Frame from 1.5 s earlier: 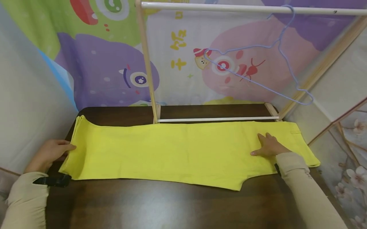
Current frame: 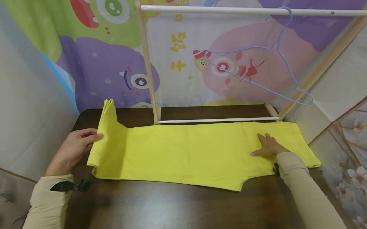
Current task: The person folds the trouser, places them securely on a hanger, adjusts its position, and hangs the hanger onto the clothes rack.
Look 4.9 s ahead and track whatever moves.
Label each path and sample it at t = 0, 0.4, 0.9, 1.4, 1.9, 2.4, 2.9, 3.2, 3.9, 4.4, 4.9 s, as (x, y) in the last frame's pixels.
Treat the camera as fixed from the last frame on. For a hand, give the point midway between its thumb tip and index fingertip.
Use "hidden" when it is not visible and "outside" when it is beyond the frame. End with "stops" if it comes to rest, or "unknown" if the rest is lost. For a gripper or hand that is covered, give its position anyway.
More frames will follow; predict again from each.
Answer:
yellow trousers: (195, 154) (198, 154) (201, 154) (204, 154) (207, 154) (209, 154) (213, 154) (214, 154) stops
left hand: (106, 133) (114, 133) (128, 135) (142, 140) (155, 132) (172, 124) (187, 130) (188, 137) (192, 132) (186, 131) (188, 134)

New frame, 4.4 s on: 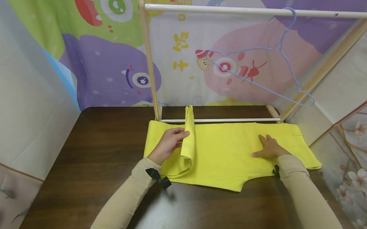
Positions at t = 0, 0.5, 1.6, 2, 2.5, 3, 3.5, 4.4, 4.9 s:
left hand: (187, 131) (189, 134) (195, 142) (197, 145) (199, 147) (200, 150) (200, 149) (203, 149) (204, 149)

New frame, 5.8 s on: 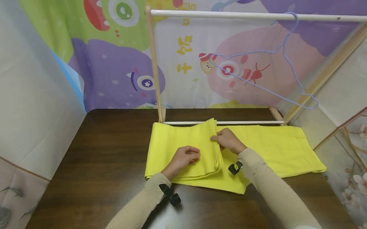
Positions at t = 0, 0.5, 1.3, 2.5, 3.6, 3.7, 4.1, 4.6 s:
yellow trousers: (224, 159) (223, 158) (222, 156) (222, 156) (222, 156) (222, 156) (220, 157) (207, 159)
left hand: (197, 151) (188, 157) (172, 167) (156, 171) (150, 167) (149, 168) (143, 166) (125, 166)
right hand: (210, 140) (213, 132) (216, 127) (218, 125) (218, 127) (218, 127) (214, 130) (200, 134)

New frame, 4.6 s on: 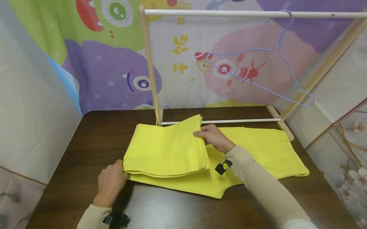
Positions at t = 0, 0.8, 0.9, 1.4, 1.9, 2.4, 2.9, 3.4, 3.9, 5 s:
yellow trousers: (205, 159) (186, 162) (186, 163) (186, 162) (188, 161) (191, 161) (193, 161) (195, 160) (197, 160) (205, 158)
left hand: (122, 168) (101, 171) (102, 171) (103, 173) (107, 175) (110, 175) (115, 175) (121, 173) (128, 173) (140, 174)
right hand: (197, 134) (178, 140) (179, 139) (182, 137) (188, 135) (193, 134) (200, 134) (211, 134) (225, 133) (244, 133)

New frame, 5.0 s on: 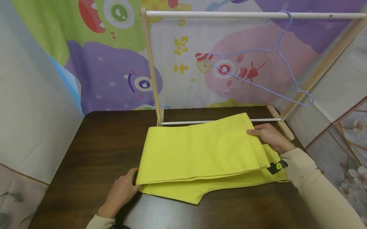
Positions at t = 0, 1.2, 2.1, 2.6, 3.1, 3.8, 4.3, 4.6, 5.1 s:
yellow trousers: (205, 158) (214, 160) stops
left hand: (141, 173) (152, 176) (152, 176) (153, 177) (154, 177) (156, 177) (155, 171) (155, 165) (157, 156)

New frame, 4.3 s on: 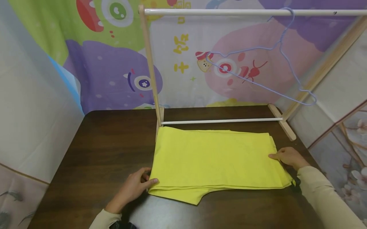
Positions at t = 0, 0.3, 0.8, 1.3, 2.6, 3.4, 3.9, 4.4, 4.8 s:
yellow trousers: (215, 162) (215, 161) (215, 161) (215, 161) (197, 161) stops
left hand: (155, 171) (154, 165) (157, 156) (158, 160) (141, 171) (142, 180) (140, 159) (143, 147) (143, 149)
right hand: (267, 153) (268, 151) (268, 151) (264, 153) (248, 151) (248, 153) (249, 147) (249, 139) (248, 144)

